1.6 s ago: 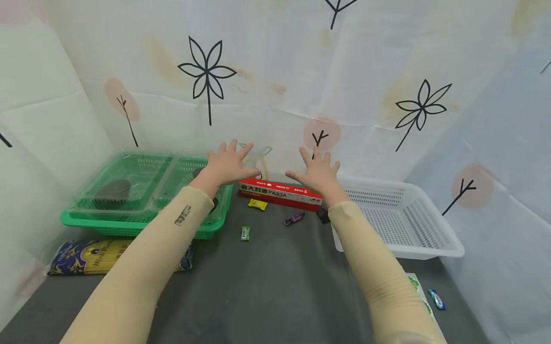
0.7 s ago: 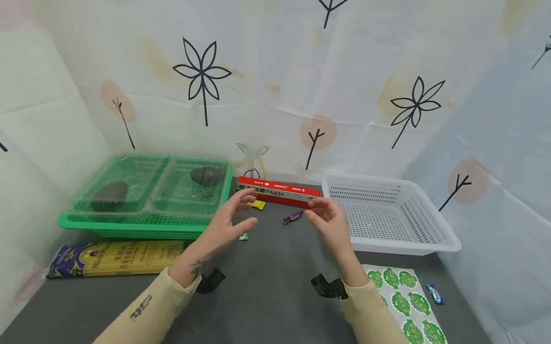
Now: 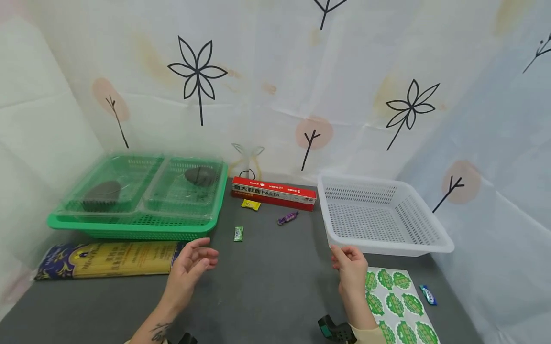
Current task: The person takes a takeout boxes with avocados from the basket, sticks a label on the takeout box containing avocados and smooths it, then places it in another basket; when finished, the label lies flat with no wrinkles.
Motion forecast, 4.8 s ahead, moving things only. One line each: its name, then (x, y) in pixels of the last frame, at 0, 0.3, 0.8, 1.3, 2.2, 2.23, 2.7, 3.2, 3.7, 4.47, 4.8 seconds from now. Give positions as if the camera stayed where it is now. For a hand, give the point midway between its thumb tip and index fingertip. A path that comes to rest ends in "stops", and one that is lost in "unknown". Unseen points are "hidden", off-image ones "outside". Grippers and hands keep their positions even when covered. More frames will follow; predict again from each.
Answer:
clear takeout box with avocado: (184, 186) (184, 186) (184, 186) (184, 186) (184, 186) (184, 186) (187, 183) (189, 181) (191, 170) (255, 254) (257, 300)
left hand: (204, 248) (183, 246) (172, 239) (159, 216) (162, 190) (162, 190) (165, 185) (167, 186) (164, 181) (199, 237) (209, 274)
right hand: (331, 249) (345, 246) (353, 239) stops

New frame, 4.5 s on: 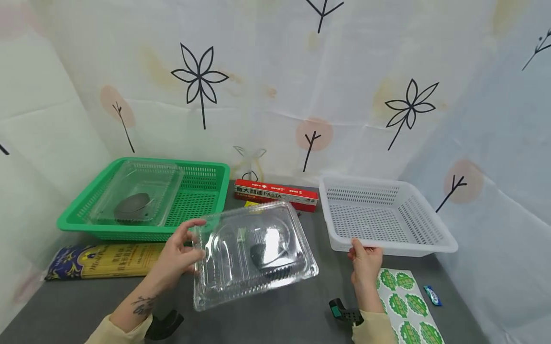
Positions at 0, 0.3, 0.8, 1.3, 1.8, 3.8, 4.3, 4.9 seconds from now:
clear takeout box with avocado: (253, 253) (256, 298) (257, 304) (259, 301) (263, 277) (261, 253) stops
sheet of green labels: (404, 306) (404, 306) (404, 306) (404, 306) (404, 306) (395, 306) stops
left hand: (200, 237) (211, 274) (213, 280) (207, 305) (222, 276) (205, 271) stops
right hand: (357, 236) (356, 237) (339, 261) (305, 305) (305, 274) (405, 306) (402, 313) (406, 304)

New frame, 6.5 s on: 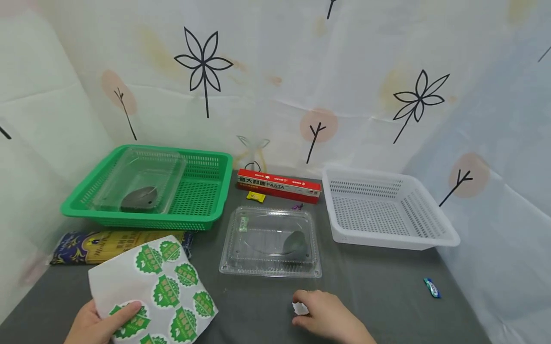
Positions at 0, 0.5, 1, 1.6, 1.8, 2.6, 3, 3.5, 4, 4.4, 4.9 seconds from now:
sheet of green labels: (155, 294) (149, 304) (143, 314) stops
round green label: (300, 308) (294, 300) (285, 259) (275, 219) (273, 221) (273, 225) stops
right hand: (289, 317) (286, 308) (285, 256) (280, 215) (276, 216) (275, 224) (274, 228) (270, 231) (269, 239) (306, 242) (310, 235)

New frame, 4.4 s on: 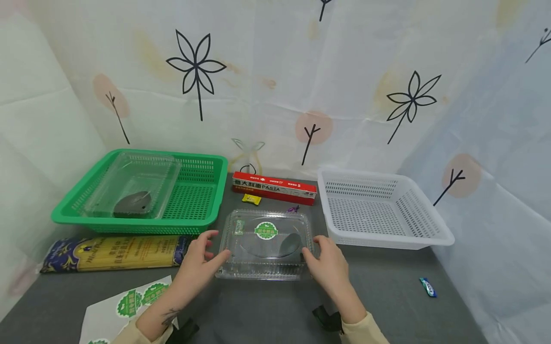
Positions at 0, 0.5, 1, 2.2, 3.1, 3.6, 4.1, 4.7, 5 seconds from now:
clear takeout box with avocado: (266, 245) (268, 246) (269, 261) (266, 268) (265, 264) (322, 195) (366, 179) (362, 199) (362, 201)
round green label: (266, 230) (266, 231) (269, 239) (270, 246) (270, 242) (329, 176) (372, 165) (365, 184) (365, 186)
left hand: (222, 241) (231, 253) (227, 239) (163, 218) stops
right hand: (302, 244) (306, 237) (287, 280) (297, 264) (297, 262) (353, 202) (390, 185) (385, 199) (384, 203)

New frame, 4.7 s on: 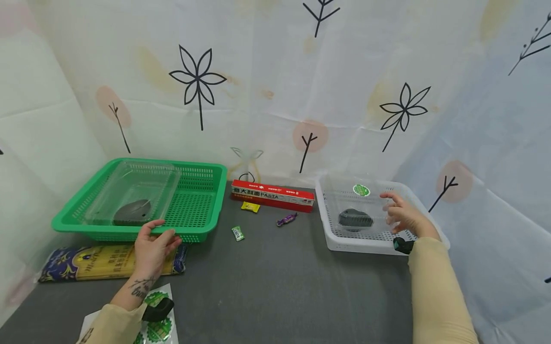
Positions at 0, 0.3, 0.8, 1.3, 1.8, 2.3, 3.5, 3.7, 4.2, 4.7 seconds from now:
round green label: (362, 190) (361, 192) (362, 198) stops
left hand: (163, 227) (163, 227) (163, 227) (163, 226) (164, 227) (163, 227) (98, 184) (96, 185) (100, 184) (111, 191)
right hand: (381, 204) (380, 209) (381, 215) (374, 214) (363, 214) (352, 249) (354, 242) stops

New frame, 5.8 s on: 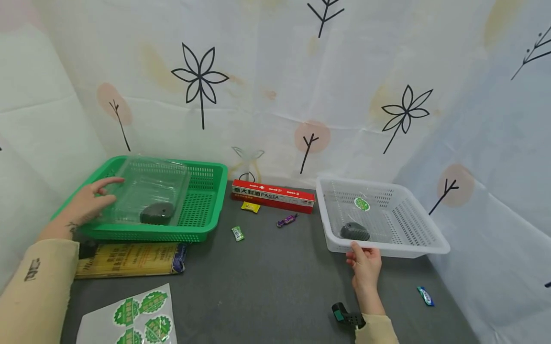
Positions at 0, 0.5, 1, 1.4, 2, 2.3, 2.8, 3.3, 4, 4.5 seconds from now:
clear takeout box with avocado: (149, 191) (149, 185) (176, 180) (214, 218) (248, 283) (255, 289) (258, 292) (260, 297) (267, 285) (268, 272)
left hand: (112, 186) (112, 180) (134, 174) (170, 200) (212, 257) (221, 261) (224, 263) (231, 267) (222, 269) (228, 261)
right hand: (353, 243) (353, 243) (354, 243) (354, 243) (352, 244) (330, 254) (308, 273) (305, 286) (310, 283) (310, 273)

